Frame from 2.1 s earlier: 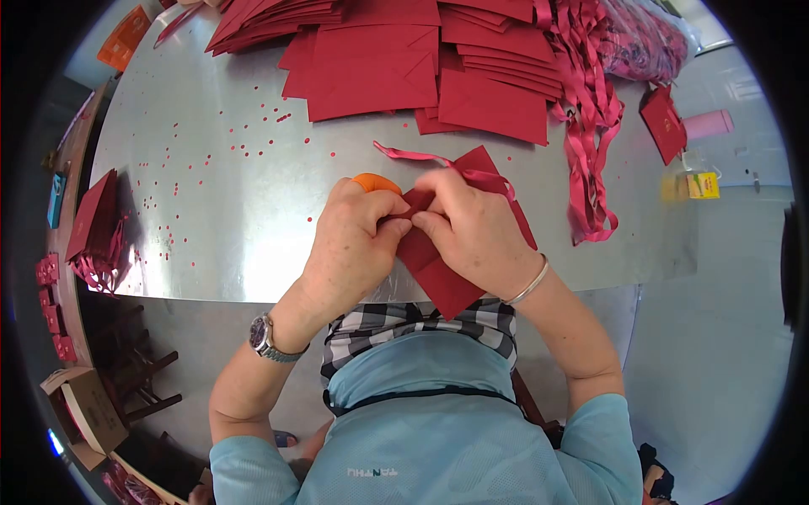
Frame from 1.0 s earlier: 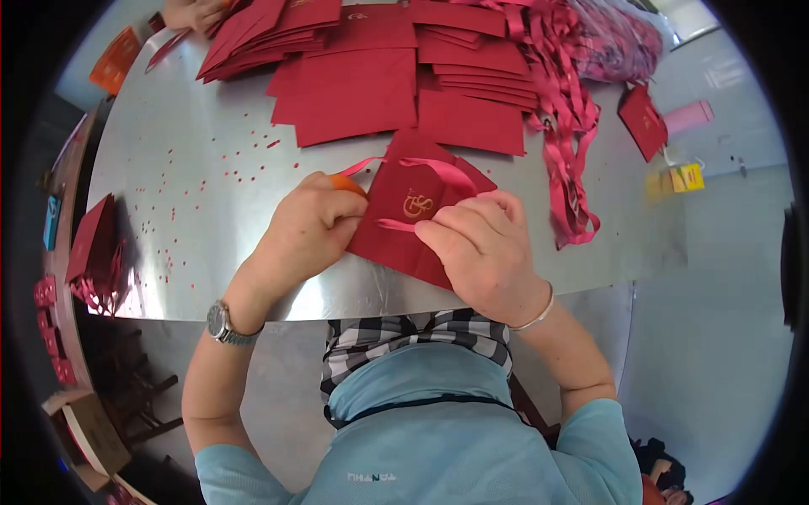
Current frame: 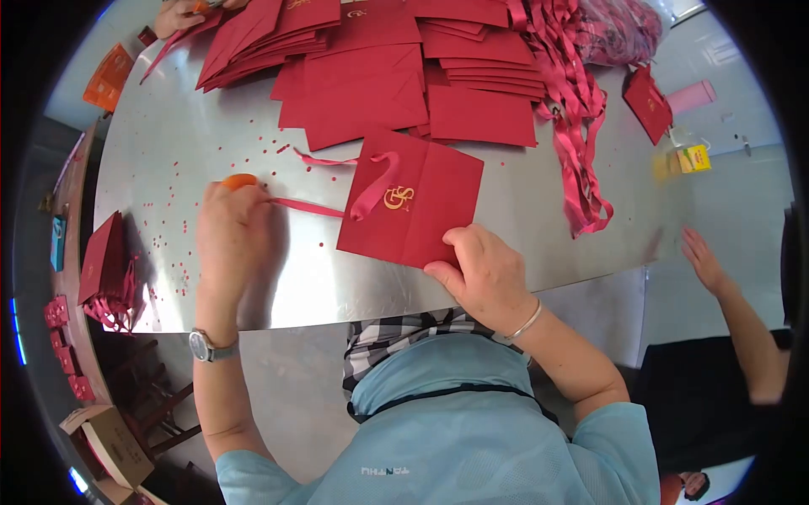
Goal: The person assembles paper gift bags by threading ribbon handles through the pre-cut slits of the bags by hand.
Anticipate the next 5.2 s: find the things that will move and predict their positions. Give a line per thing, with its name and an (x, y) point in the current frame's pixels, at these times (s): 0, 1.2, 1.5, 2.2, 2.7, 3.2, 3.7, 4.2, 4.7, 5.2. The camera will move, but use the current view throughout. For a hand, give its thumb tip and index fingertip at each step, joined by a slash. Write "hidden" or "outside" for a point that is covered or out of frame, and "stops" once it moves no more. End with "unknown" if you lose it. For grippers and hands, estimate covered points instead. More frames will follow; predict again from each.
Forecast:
red paper gift bag with gold logo: (411, 202) (398, 213) (406, 209) (431, 222) (562, 203) (512, 213) (491, 218) (485, 236) stops
pink satin ribbon handle: (374, 187) (339, 216) (313, 207) (316, 211) (488, 76) (484, 148) stops
pink satin ribbon handle: hidden hidden hidden hidden hidden (605, 205) (609, 207) (590, 199) (576, 195) (574, 192)
left hand: (261, 203)/(264, 195) (272, 171)/(273, 171) (297, 184)/(294, 163) (355, 218)/(328, 155) (357, 200)/(337, 152) (484, 169)/(491, 145) (503, 176)/(501, 152) (486, 181)/(481, 170) (468, 191)/(479, 182) (470, 192)/(479, 179)
right hand: (430, 270)/(450, 241) (434, 278)/(432, 231) (431, 277)/(433, 228) (490, 233)/(519, 176) (544, 262)/(556, 229) (597, 245)/(601, 229) (626, 220)/(634, 211) (525, 193)/(527, 195) (501, 202)/(511, 208) (500, 191)/(509, 197)

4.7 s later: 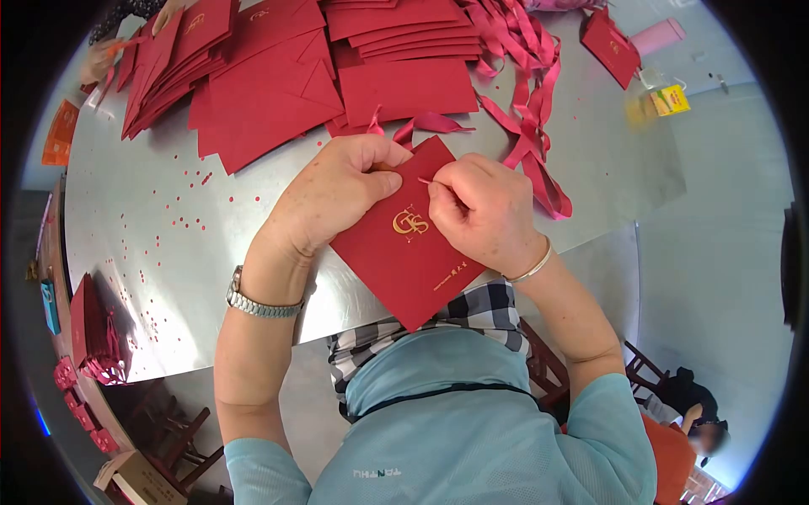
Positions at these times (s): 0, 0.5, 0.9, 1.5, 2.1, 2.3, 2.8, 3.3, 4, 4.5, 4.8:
pink satin ribbon handle: (528, 162) (526, 158) (522, 148) (517, 153) (522, 160) (523, 159) (522, 158) (517, 154) stops
right hand: (436, 186)/(449, 192) (433, 173)/(446, 178) (433, 182)/(437, 178) (424, 183)/(433, 179) (421, 183)/(432, 180) (419, 189)/(433, 186) (426, 180)/(438, 181) (430, 186)/(440, 187) (423, 180)/(436, 180) stops

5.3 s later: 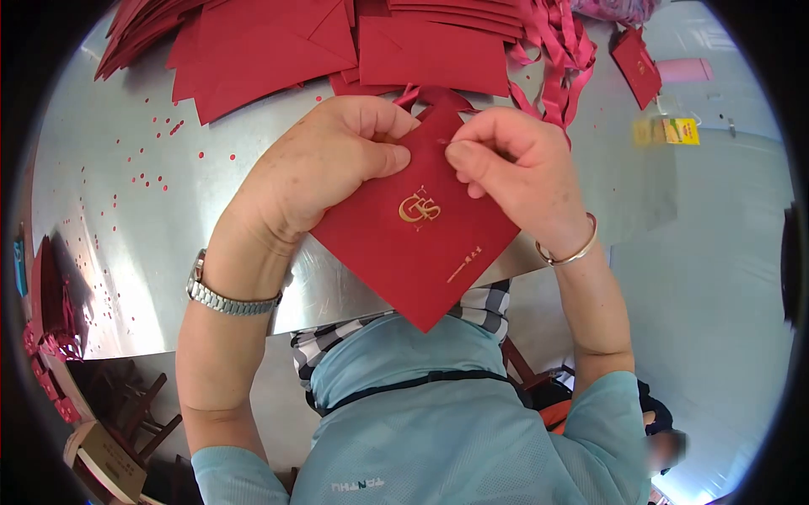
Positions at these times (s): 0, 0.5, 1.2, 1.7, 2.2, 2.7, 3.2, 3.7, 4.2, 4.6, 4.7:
red paper gift bag with gold logo: (423, 218) (421, 228) (418, 232) (425, 230) (428, 230) (435, 226) (448, 236) (444, 248) (427, 236) (445, 208) (457, 181)
pink satin ribbon handle: (537, 120) (492, 178) (487, 182) (515, 114) (513, 107) (546, 157) (478, 186) (469, 187) (458, 159) (449, 118) (465, 106)
left hand: (405, 157)/(424, 142) (398, 167)/(416, 149) (397, 171)/(416, 158) (400, 166)/(419, 153) (403, 164)/(418, 155) (411, 158)/(422, 148) (429, 170)/(437, 161) (407, 163)/(414, 159) (341, 97)/(345, 91) (365, 115)/(344, 89) (372, 137)/(351, 121)
right hand: (449, 155)/(457, 154) (443, 171)/(457, 170) (444, 178)/(460, 176) (442, 171)/(449, 160) (444, 165)/(448, 173) (430, 171)/(446, 133) (440, 204)/(468, 159) (444, 227)/(470, 170) (470, 186)/(474, 148) (483, 157)/(473, 123) (486, 135)/(480, 107)

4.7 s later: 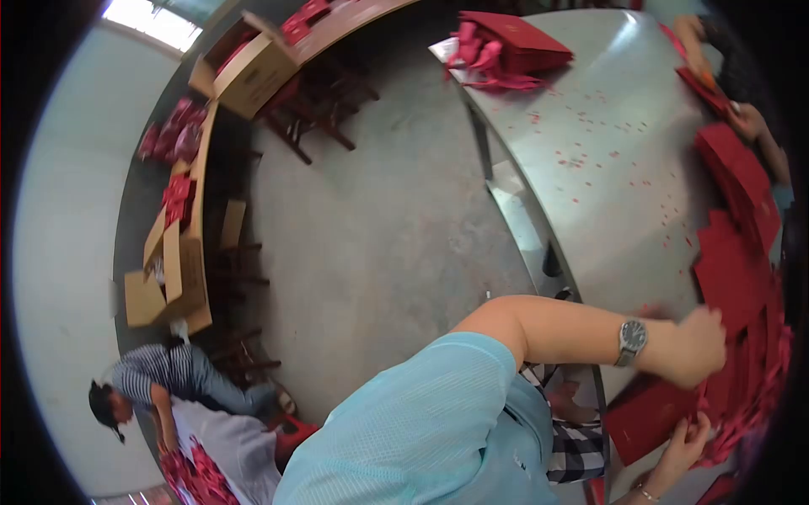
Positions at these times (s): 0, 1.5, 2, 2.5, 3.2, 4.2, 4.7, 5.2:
red paper gift bag with gold logo: (652, 417) hidden (647, 386) (663, 411) (670, 410) (675, 403) stops
pink satin ribbon handle: (702, 404) hidden (690, 371) (695, 415) (701, 415) (701, 411) (704, 408) (708, 401)

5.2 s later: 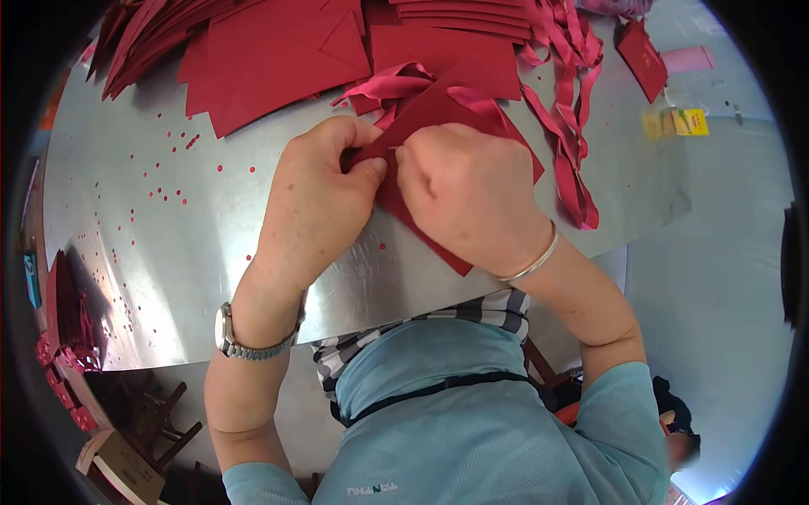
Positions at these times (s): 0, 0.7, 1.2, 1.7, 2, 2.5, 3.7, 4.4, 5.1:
red paper gift bag with gold logo: (445, 177) (442, 171) (441, 156) (449, 153) (441, 147) (439, 143) (433, 145) (440, 140) (447, 207)
pink satin ribbon handle: (478, 104) (484, 105) (467, 87) (460, 76) (461, 78) (467, 75) (459, 75) (461, 78) (417, 87)
left hand: (377, 162)/(377, 147) (375, 159)/(385, 143) (371, 157)/(382, 135) (369, 132)/(362, 99) (249, 87)/(257, 88) (275, 96)/(298, 88) (351, 154)/(344, 126) (357, 160)/(351, 146) (375, 161)/(380, 145)
right hand: (411, 159)/(430, 171) (411, 156)/(431, 168) (412, 163)/(420, 159) (404, 141)/(424, 152) (411, 140)/(434, 152) (415, 150)/(429, 153) (400, 152)/(408, 146) (398, 157)/(418, 160) (408, 194)/(430, 161)

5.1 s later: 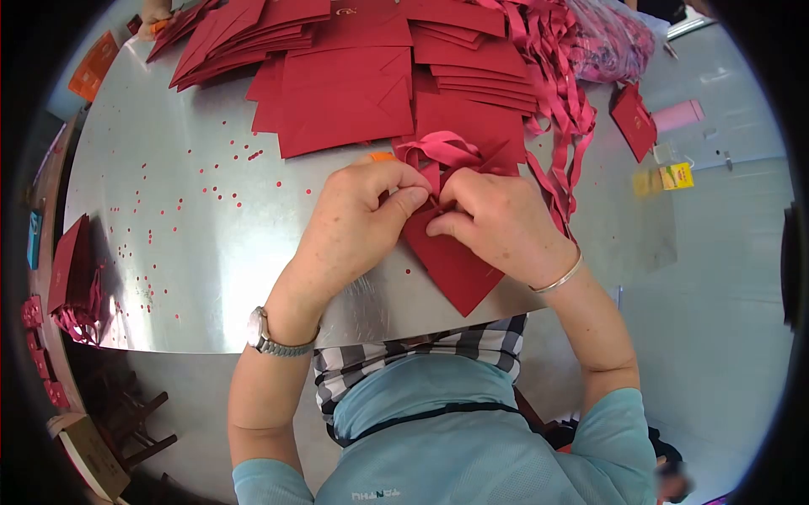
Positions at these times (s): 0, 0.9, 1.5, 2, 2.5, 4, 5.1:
red paper gift bag with gold logo: (465, 240) (447, 237) (446, 237) (448, 235) (440, 241) (434, 242) (434, 242)
pink satin ribbon handle: (430, 164) (430, 164) (430, 164) (439, 154) (423, 149) (417, 145) (417, 145)
pink satin ribbon handle: (453, 149) (444, 235) (430, 195) (437, 193) (419, 197) stops
left hand: (416, 200)/(422, 189) (361, 180)/(361, 177) (312, 103)/(305, 97) (403, 150)/(416, 133) (393, 115)/(392, 113) (332, 121)/(345, 104) (337, 124)/(343, 124)
right hand: (435, 229)/(455, 205) (473, 262)/(481, 235) (463, 290)/(484, 238) (464, 287)/(484, 239) (464, 293)/(480, 244) (459, 292)/(474, 241) unknown

